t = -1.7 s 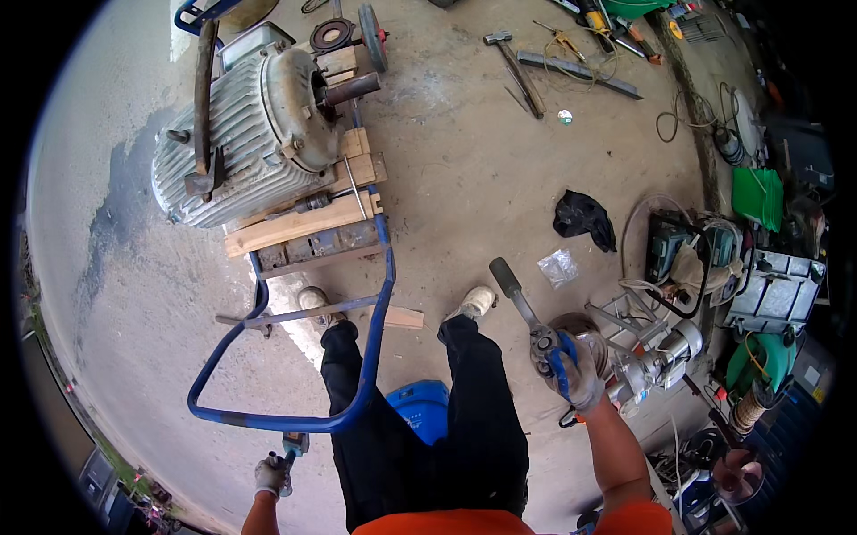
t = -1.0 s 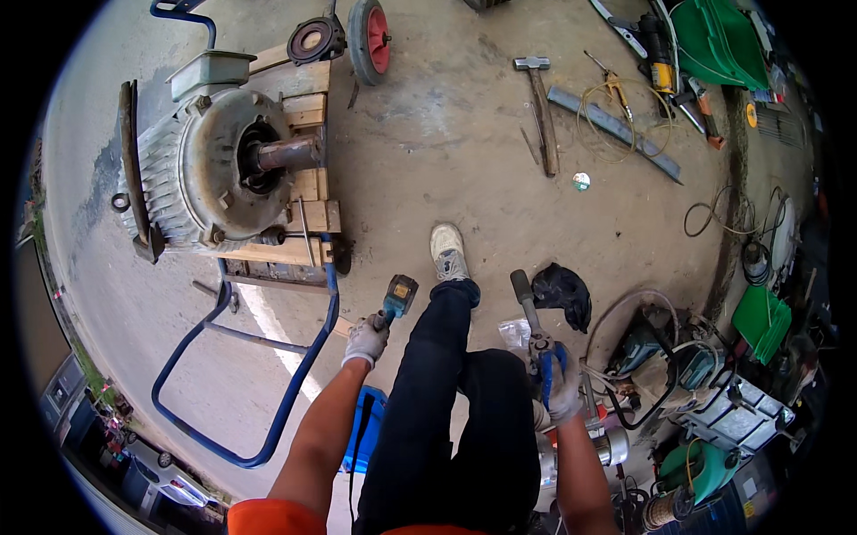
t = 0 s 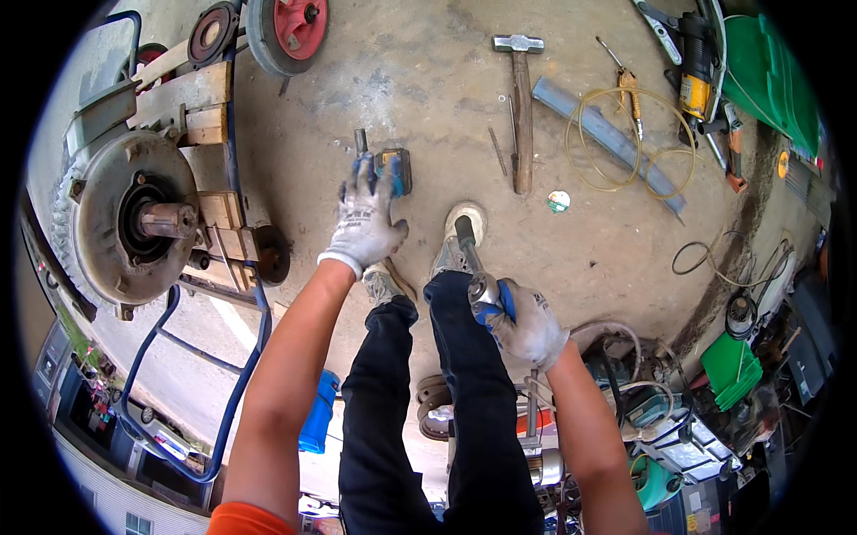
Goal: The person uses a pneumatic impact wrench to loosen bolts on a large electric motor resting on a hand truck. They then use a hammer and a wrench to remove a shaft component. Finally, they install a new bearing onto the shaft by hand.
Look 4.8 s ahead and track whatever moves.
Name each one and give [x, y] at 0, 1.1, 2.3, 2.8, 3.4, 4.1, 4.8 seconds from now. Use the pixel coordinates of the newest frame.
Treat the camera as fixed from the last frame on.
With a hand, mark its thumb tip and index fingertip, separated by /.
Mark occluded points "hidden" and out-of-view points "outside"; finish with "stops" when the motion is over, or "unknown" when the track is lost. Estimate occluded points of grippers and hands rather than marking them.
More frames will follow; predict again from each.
teal cordless impact wrench: [387, 174] [353, 192] [367, 162] [367, 183] [367, 183] [345, 247] [358, 301]
ratchet wrench with dark grip: [473, 258] [291, 345] [224, 294] stops
shiny silver deep socket: hidden [305, 333] [383, 97] [305, 265] [413, 171] [395, 223] [384, 291]
dark steel deep socket: [360, 140] [351, 138] [390, 74] [246, 294] hidden hidden hidden
left hand: [402, 216]/[388, 164] [280, 344]/[275, 328] [401, 166]/[378, 148] [255, 284]/[265, 274] [345, 224]/[315, 205] [374, 296]/[339, 242] [395, 356]/[356, 288]
right hand: [479, 315]/[488, 299] [305, 333]/[336, 329] [379, 76]/[383, 90] [299, 273]/[309, 246] [404, 173]/[406, 149] [408, 239]/[387, 212] [357, 246]/[355, 217]

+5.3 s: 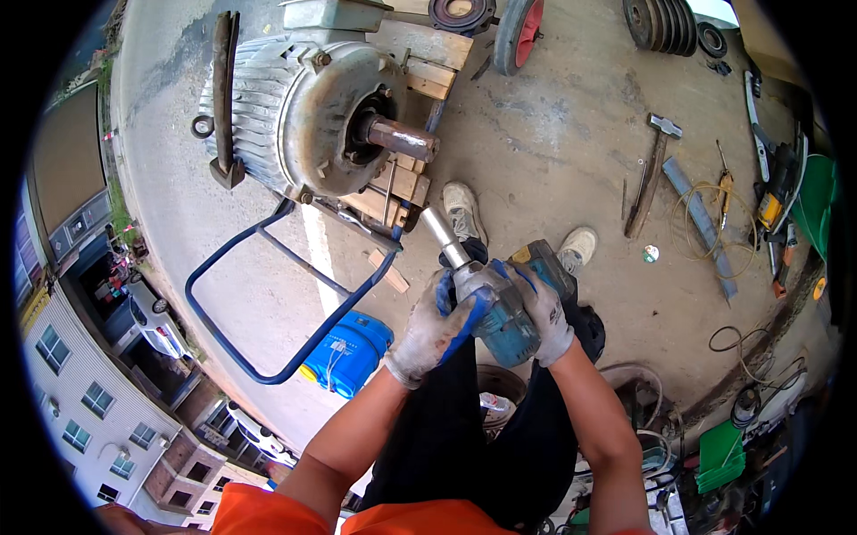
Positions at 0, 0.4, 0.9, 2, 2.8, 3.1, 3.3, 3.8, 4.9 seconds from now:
teal cordless impact wrench: [506, 308] [409, 266] [389, 260] [428, 253] [469, 130] [465, 132] [469, 120] [467, 127] [421, 125]
shiny silver deep socket: [441, 231] [340, 215] [344, 216] [367, 221] [411, 100] [407, 100] [408, 93] [406, 99] [357, 96]
left hand: [479, 291]/[470, 267] [344, 222]/[361, 211] [346, 222]/[347, 200] [367, 218]/[387, 208] [424, 94]/[437, 96] [424, 90]/[434, 95] [421, 83]/[433, 84] [417, 90]/[430, 94] [375, 97]/[383, 91]
right hand: [489, 326]/[497, 266] [414, 278]/[413, 256] [389, 292]/[401, 259] [473, 264]/[458, 236] [455, 148]/[456, 139] [450, 150]/[455, 139] [462, 142]/[465, 131] [457, 144]/[456, 136] [403, 173]/[406, 158]

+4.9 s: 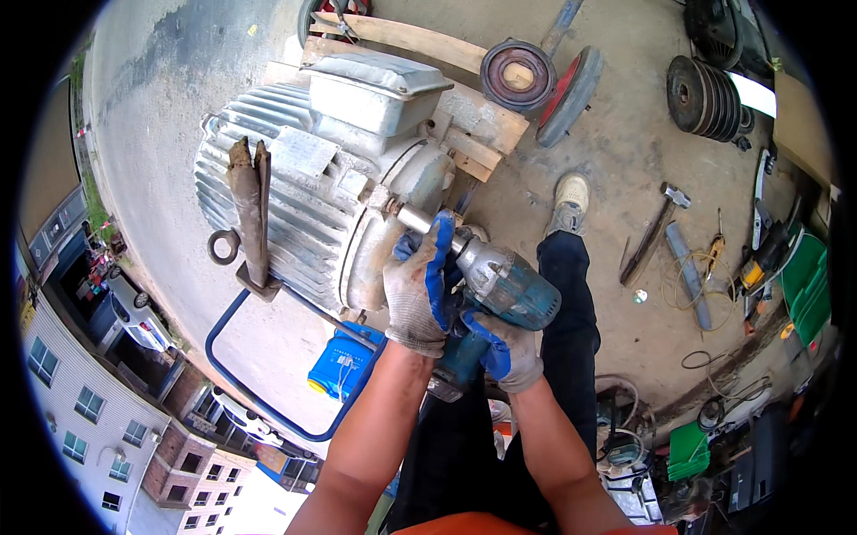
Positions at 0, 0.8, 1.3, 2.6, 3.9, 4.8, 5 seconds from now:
teal cordless impact wrench: [502, 292] [500, 280] [494, 274] [482, 294] [463, 275] [597, 242] [598, 243]
shiny silver deep socket: [419, 221] [414, 219] [402, 213] [442, 265] [427, 249] [609, 216] [612, 216]
left hand: [448, 240]/[448, 217] [422, 230]/[438, 222] [412, 213]/[435, 209] [438, 256]/[451, 251] [434, 243]/[446, 243] [599, 247]/[592, 231] [599, 252]/[587, 220]
right hand: [476, 321]/[473, 297] [473, 318]/[472, 291] [471, 310]/[469, 273] [466, 306]/[465, 296] [454, 283]/[456, 261] [627, 249]/[638, 249] [638, 254]/[638, 255]

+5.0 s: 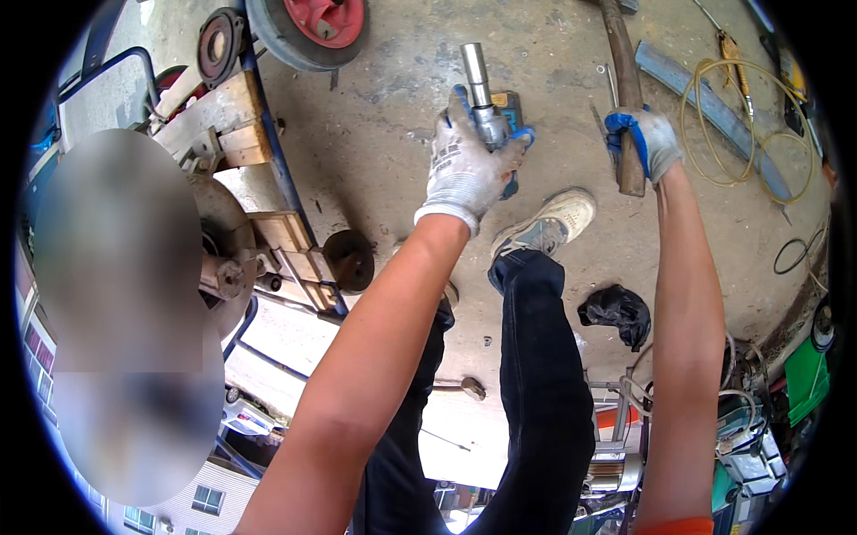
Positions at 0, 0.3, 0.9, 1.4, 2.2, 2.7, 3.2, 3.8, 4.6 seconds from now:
teal cordless impact wrench: [498, 131] [479, 151] stops
sledgehammer with steel head and wooden handle: [624, 78] [581, 349] [296, 417] [257, 417] [167, 496] [107, 482] [155, 447] [232, 409] [244, 477]
left hand: [511, 144]/[461, 111] [225, 386]/[187, 344] [128, 275]/[103, 246] [130, 279]/[104, 249] [137, 286]/[109, 251] [141, 288]/[112, 252] [141, 286]/[112, 248] [136, 280]/[108, 246] [131, 281]/[107, 248]
right hand: [610, 118]/[616, 123] [560, 361]/[563, 329] [309, 372]/[319, 364] [277, 379]/[289, 373] [275, 391]/[289, 380] [235, 383]/[253, 376] [235, 388]/[245, 382] [261, 362]/[271, 358] [308, 409]/[314, 400]

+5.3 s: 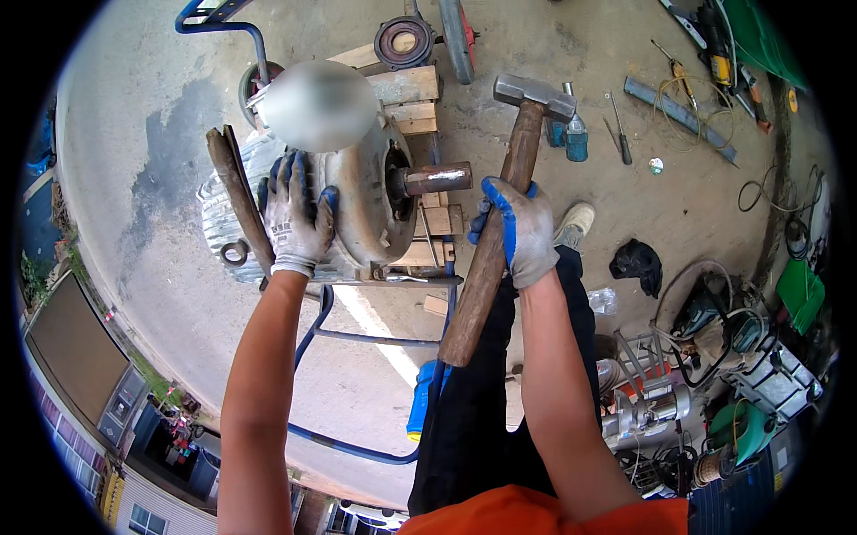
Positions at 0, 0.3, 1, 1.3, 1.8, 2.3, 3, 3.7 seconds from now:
teal cordless impact wrench: [570, 134] [570, 134] [570, 134] [570, 134] [574, 143] [460, 159] [455, 153] [447, 144]
shiny silver deep socket: [568, 90] [568, 90] [568, 90] [568, 90] [519, 99] [368, 135] stops
sledgehammer with steel head and wooden handle: [505, 205] [424, 190] [652, 217] [574, 174] stops
rusty hammer with split wooden handle: [241, 201] [241, 201] [229, 280] [362, 318] stops
left hand: [328, 190]/[297, 154] [340, 191]/[312, 151] [298, 204]/[272, 173] [294, 214]/[257, 179] [316, 208]/[285, 171] [333, 204]/[301, 166] [340, 202]/[311, 159] [341, 201]/[312, 157]
right hand: [487, 180]/[486, 190] [402, 177]/[406, 189] [630, 259]/[639, 255] [573, 178]/[591, 142] [564, 158]/[562, 142] [455, 183]/[440, 175] [455, 175]/[444, 175] [448, 163]/[435, 156]

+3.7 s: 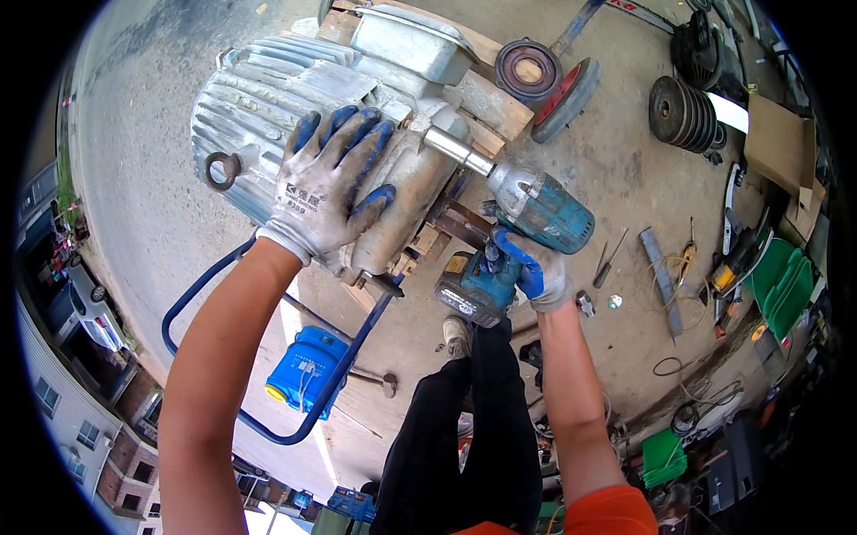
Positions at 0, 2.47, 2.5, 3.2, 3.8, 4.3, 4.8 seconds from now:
teal cordless impact wrench: [525, 227] [450, 259] [449, 258] [447, 260] [458, 311] [430, 331] [452, 317]
shiny silver deep socket: [454, 148] [427, 235] [424, 233] [425, 235] [429, 279] [386, 307] [379, 280]
left hand: [376, 194]/[381, 124] [302, 140]/[332, 107] [302, 141]/[331, 106] [310, 165]/[333, 112] [337, 145]/[342, 87] [369, 160]/[370, 100] [383, 176]/[374, 109]
right hand: [507, 237]/[494, 214] [432, 265]/[429, 259] [431, 263]/[429, 256] [427, 266]/[428, 254] [439, 322]/[439, 301] [412, 348]/[403, 327] [466, 306]/[440, 290]

